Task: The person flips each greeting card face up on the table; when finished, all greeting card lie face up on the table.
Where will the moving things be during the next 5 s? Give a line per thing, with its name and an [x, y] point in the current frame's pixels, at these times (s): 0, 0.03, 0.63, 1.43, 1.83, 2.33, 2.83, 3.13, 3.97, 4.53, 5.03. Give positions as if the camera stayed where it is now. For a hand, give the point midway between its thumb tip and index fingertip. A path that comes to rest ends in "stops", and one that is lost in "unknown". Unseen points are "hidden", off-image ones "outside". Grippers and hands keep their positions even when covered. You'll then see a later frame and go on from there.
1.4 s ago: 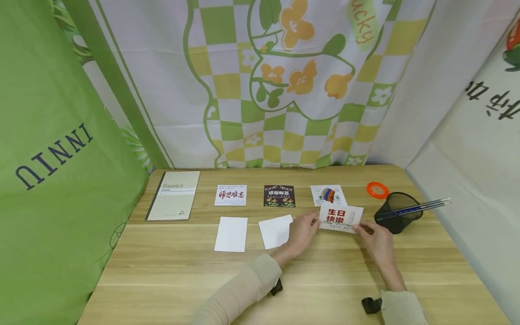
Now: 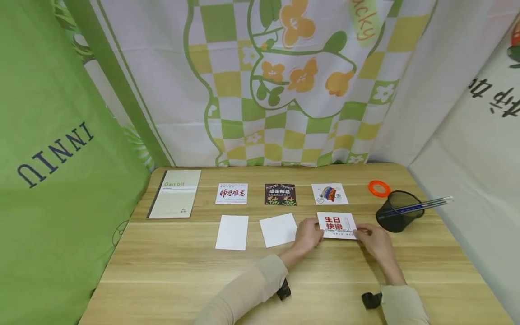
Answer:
left hand: [325, 226] [325, 227] [325, 232] [309, 223] [275, 219] [273, 237] [274, 237] [276, 236] [275, 235] [269, 227] [269, 222]
right hand: [358, 228] [358, 228] [358, 230] [334, 219] [320, 215] [303, 219] [295, 222] [295, 221] [303, 224] stops

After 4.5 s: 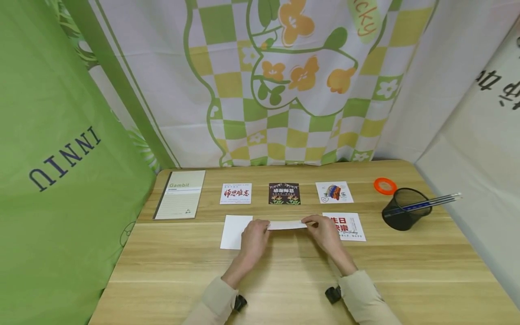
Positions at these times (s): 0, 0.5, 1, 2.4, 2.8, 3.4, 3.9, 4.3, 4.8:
left hand: [273, 227] [273, 222] [272, 218] [275, 222] [276, 227] [276, 230] [245, 226] [235, 236] [237, 236]
right hand: [307, 223] [305, 222] [306, 217] [306, 223] [306, 226] [305, 226] [292, 219] [263, 219] [250, 217]

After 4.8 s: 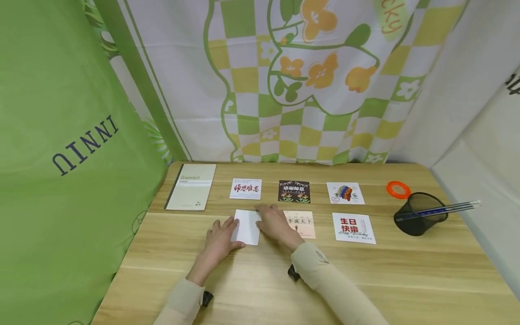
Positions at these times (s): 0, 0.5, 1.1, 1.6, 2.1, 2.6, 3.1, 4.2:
white Happy Birthday script card: [246, 227] [248, 227] [251, 231] [251, 230] [245, 223] [244, 223] [242, 218] [243, 213]
left hand: [246, 231] [246, 231] [249, 237] [248, 238] [235, 228] [235, 224] [233, 221] [231, 216]

